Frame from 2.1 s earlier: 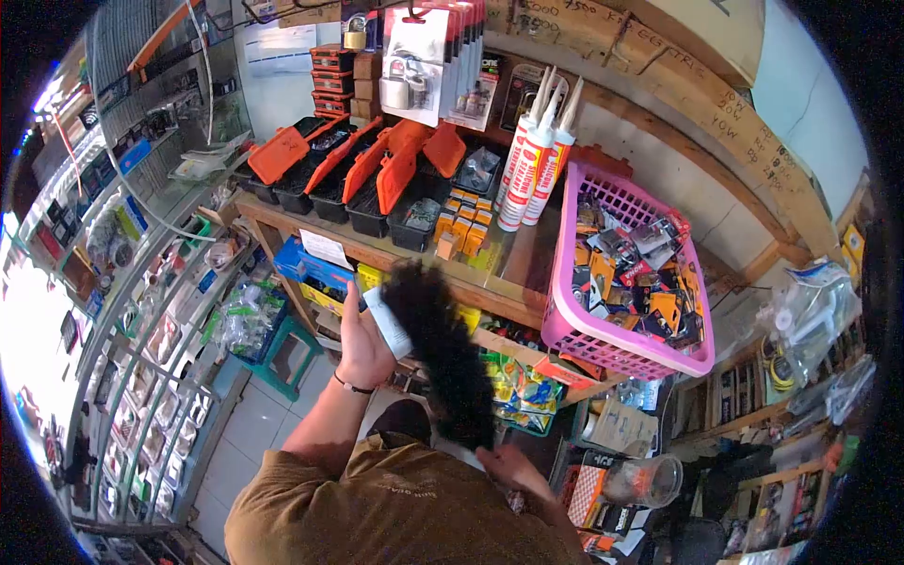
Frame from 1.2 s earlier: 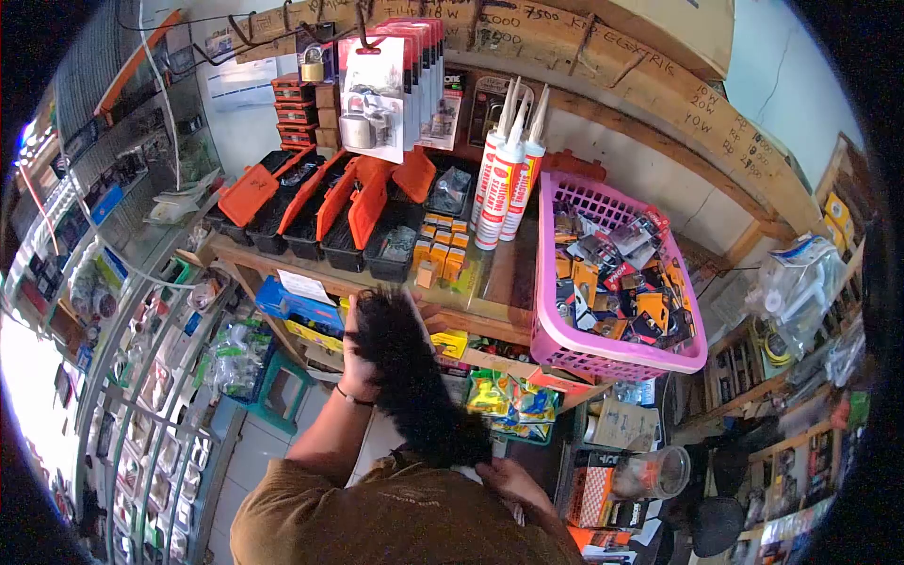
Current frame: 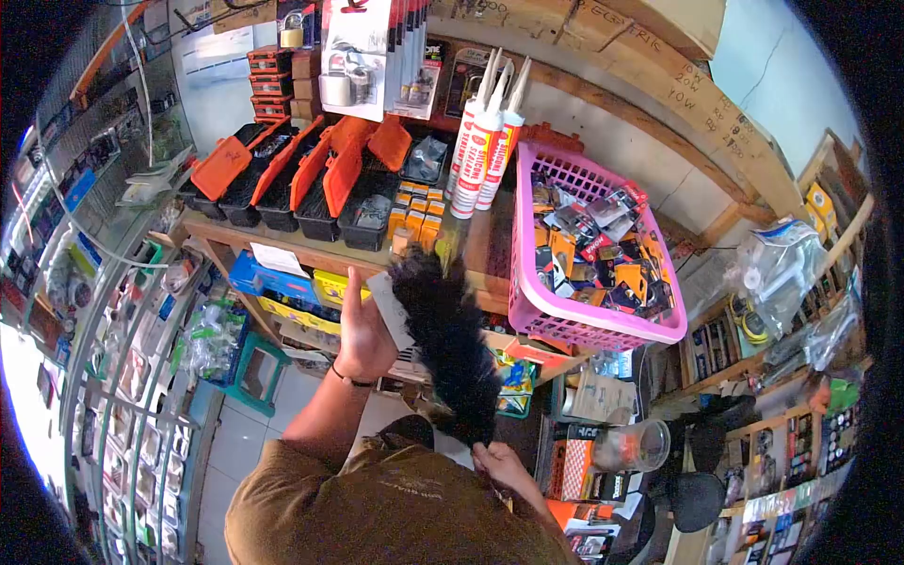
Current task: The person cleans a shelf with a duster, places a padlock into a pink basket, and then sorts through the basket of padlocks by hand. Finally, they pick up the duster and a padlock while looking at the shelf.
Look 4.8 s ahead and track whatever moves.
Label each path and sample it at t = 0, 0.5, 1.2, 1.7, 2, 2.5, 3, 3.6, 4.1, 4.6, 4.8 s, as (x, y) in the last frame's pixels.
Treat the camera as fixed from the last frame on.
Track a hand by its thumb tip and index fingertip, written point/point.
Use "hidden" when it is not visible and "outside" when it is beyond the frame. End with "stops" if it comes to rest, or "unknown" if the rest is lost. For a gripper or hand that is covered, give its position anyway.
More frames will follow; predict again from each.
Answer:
black feather duster with pink handle: (449, 350) (449, 344) (401, 353) (394, 357) (407, 352) (396, 362) (398, 368) (422, 338) (401, 359) (386, 369) (407, 361)
brass padlock on blue card with white back: (390, 311) (395, 313) (397, 281) (385, 287) (347, 324) hidden hidden (350, 334) (363, 319) (377, 304) (378, 277)
left hand: (345, 265)/(420, 259) (354, 264)/(429, 260) (334, 265)/(412, 263) (320, 265)/(409, 265) (306, 270)/(393, 261) (292, 287)/(380, 271) (292, 292)/(377, 274) (280, 288)/(370, 266) (278, 289)/(367, 268) (290, 280)/(390, 268) (294, 271)/(392, 259)

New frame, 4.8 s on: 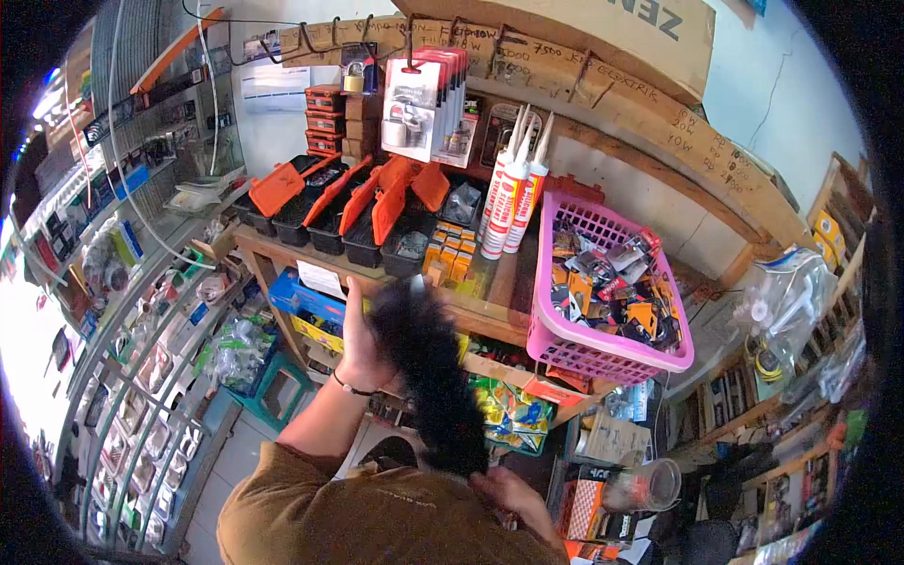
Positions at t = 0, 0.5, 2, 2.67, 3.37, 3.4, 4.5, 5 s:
black feather duster with pink handle: (431, 376) (440, 368) (461, 367) (418, 391) (436, 385) (423, 393) (427, 376) (412, 378)
brass padlock on blue card with white back: (415, 290) (390, 327) (406, 328) (423, 323) (420, 321) (419, 321) hidden hidden
left hand: (345, 276)/(428, 276) (342, 280)/(416, 279) (367, 281)/(443, 284) (360, 288)/(433, 291) (365, 289)/(436, 292) (366, 290)/(437, 295) (355, 289)/(425, 292) (357, 286)/(425, 290)
right hand: (472, 471)/(481, 488) (474, 465)/(481, 485) (490, 466)/(494, 489) (483, 477)/(488, 498) (480, 478)/(492, 497) (478, 482)/(493, 500) (474, 474)/(476, 487) (467, 473)/(471, 488)

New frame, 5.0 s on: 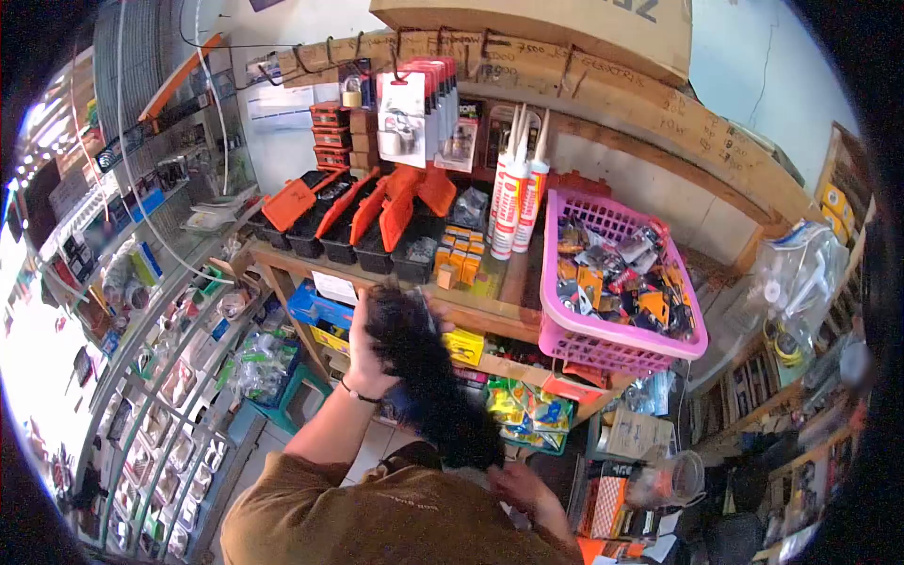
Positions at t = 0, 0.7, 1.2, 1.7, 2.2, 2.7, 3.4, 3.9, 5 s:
black feather duster with pink handle: (427, 379) (483, 341) (450, 262) (451, 217) (430, 212) (382, 204) (382, 204) (449, 221) (435, 313)
brass padlock on blue card with white back: hidden (389, 357) (353, 362) (356, 379) (363, 374) (330, 85) (347, 85) (372, 77) (362, 91)
left hand: (365, 289)/(430, 290) (360, 313)/(395, 319) (334, 330)/(354, 328) (352, 368)/(347, 360) (354, 376)/(342, 350) (289, 93)/(248, 67) (330, 91)/(299, 72) (371, 80)/(346, 67) (393, 325)/(391, 306)
right hand: (483, 470)/(488, 486) (493, 431)/(498, 455) (460, 335)/(459, 341) (446, 251)/(449, 257) (440, 262)/(456, 241) (305, 119)/(287, 83) (319, 131)/(324, 108) (423, 302)/(443, 313) (449, 450)/(447, 435)

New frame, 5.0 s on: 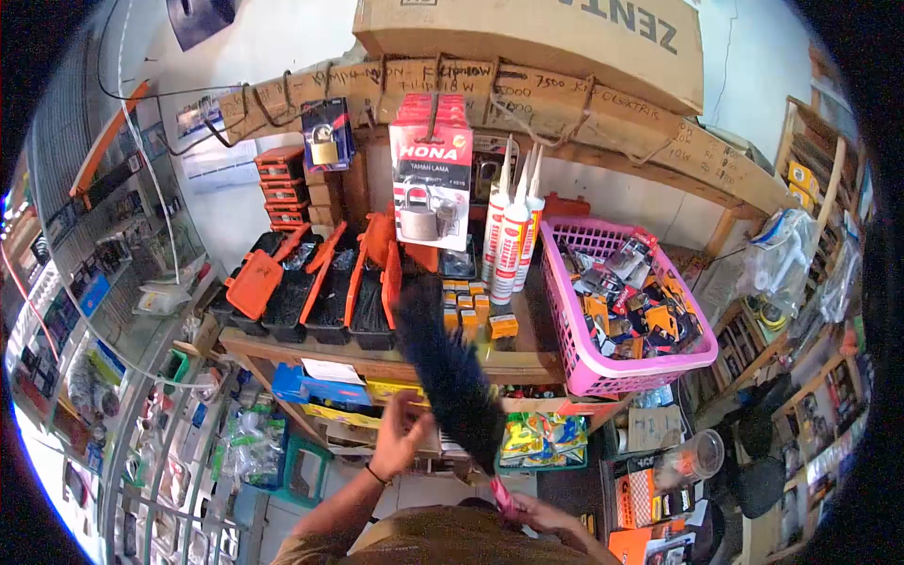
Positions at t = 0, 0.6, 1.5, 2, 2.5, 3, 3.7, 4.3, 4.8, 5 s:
black feather duster with pink handle: (452, 379) (416, 460) (413, 419) (422, 410) stops
blue carded brass padlock: hidden hidden hidden hidden hidden (632, 326) (631, 292) (631, 309) (640, 318) (640, 315)
blue carded brass padlock: hidden hidden hidden hidden (581, 353) (581, 353) (581, 353) (578, 358) (622, 312) (617, 309)
left hand: (427, 415)/(417, 393) (405, 439)/(418, 438) (431, 469)/(438, 469) (451, 451)/(456, 449) (663, 271)/(661, 269) (625, 326)/(629, 310) (635, 281)/(625, 278) (572, 321)/(578, 301) (628, 294)/(627, 289) (625, 289)/(622, 283)
right hand: (507, 509)/(499, 495) (511, 519)/(512, 511) (412, 394)/(407, 415) (525, 456)/(512, 446) (672, 284)/(672, 289) (654, 291)/(651, 284) (644, 270)/(639, 269) (641, 292)/(636, 286) (634, 293)/(626, 285) (637, 293)/(621, 286)

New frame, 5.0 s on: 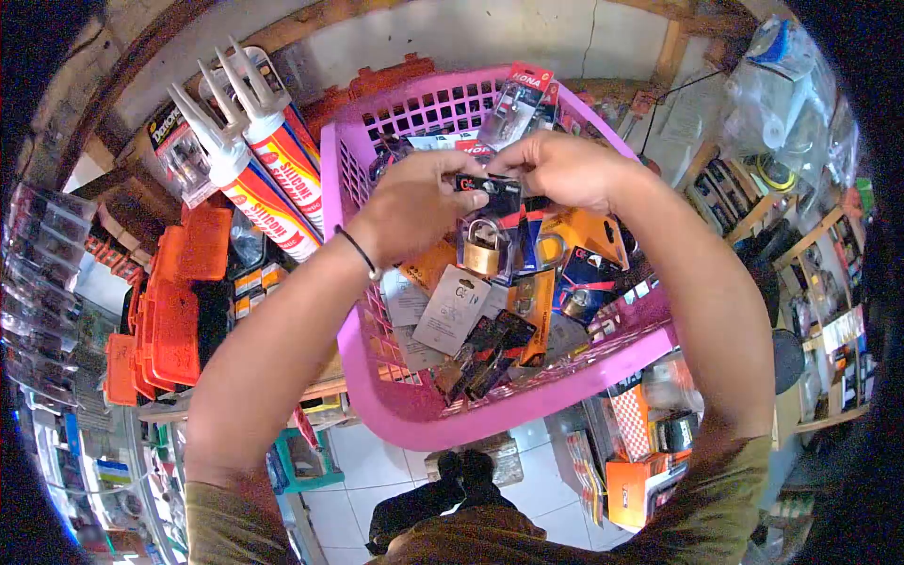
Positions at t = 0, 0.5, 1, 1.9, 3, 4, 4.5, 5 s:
blue carded brass padlock: (535, 237) (512, 257) (527, 215) (548, 150) (559, 142) (556, 150) (542, 150) (517, 296)
blue carded brass padlock: (483, 237) (477, 249) (503, 190) (538, 122) (550, 115) (544, 123) (550, 111) (486, 279)
black carded padlock: (493, 347) (493, 347) (493, 347) (493, 347) (493, 347) (493, 347) (480, 328) (476, 325)
left hand: (482, 199)/(476, 186) (476, 205)/(463, 197) (468, 306)/(465, 279) (539, 247)/(523, 209) (600, 282)/(608, 257) (492, 286)/(512, 272) (477, 309)/(494, 297) (455, 314)/(478, 295)
right hand: (518, 196)/(480, 189) (480, 242)/(489, 222) (523, 166)/(515, 151) (566, 99)/(566, 92) (579, 93)/(574, 86) (566, 99)/(564, 93) (573, 86)/(558, 83) (487, 253)/(481, 237)

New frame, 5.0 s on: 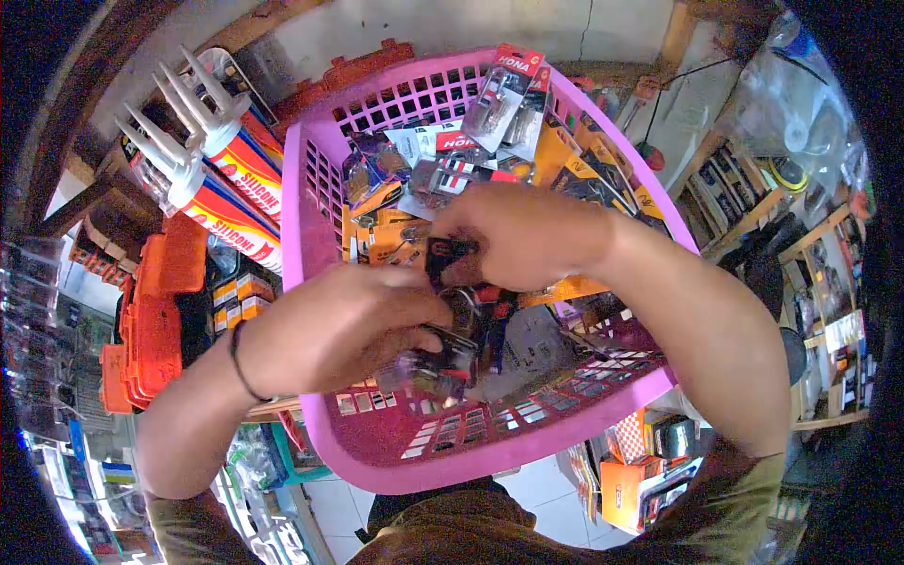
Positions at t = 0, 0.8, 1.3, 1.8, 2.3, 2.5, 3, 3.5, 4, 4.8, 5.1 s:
blue carded brass padlock: (492, 322) (499, 352) hidden hidden hidden hidden hidden hidden hidden hidden hidden
blue carded brass padlock: (460, 297) (472, 338) hidden hidden hidden hidden hidden hidden hidden hidden hidden
black carded padlock: (435, 367) (443, 380) (464, 371) (444, 403) (425, 402) (430, 403) hidden hidden hidden hidden hidden
orange carded padlock: hidden hidden hidden hidden hidden hidden (573, 302) (561, 279) (544, 193) (524, 243) (505, 261)
orange carded padlock: hidden hidden hidden (423, 291) (423, 291) (423, 291) (423, 291) (423, 291) (434, 294) (451, 298) (464, 293)
left hand: (415, 351)/(440, 331) (469, 303)/(459, 274) (444, 382)/(478, 352) (425, 410)/(484, 399) (406, 409)/(455, 383) (436, 432)/(463, 389) (474, 351)/(499, 324) (492, 359)/(514, 342) (520, 316)/(515, 289) (424, 295)/(430, 262) (456, 264)/(440, 221)
right hand: (457, 274)/(452, 252) (492, 322)/(456, 295) (510, 293)/(497, 290) (523, 331)/(494, 332) (514, 329)/(479, 336) (544, 296)/(516, 303) (567, 266)/(557, 241) (577, 234)/(557, 214) (562, 153)/(552, 132) (491, 194)/(498, 186) (432, 188)/(441, 196)

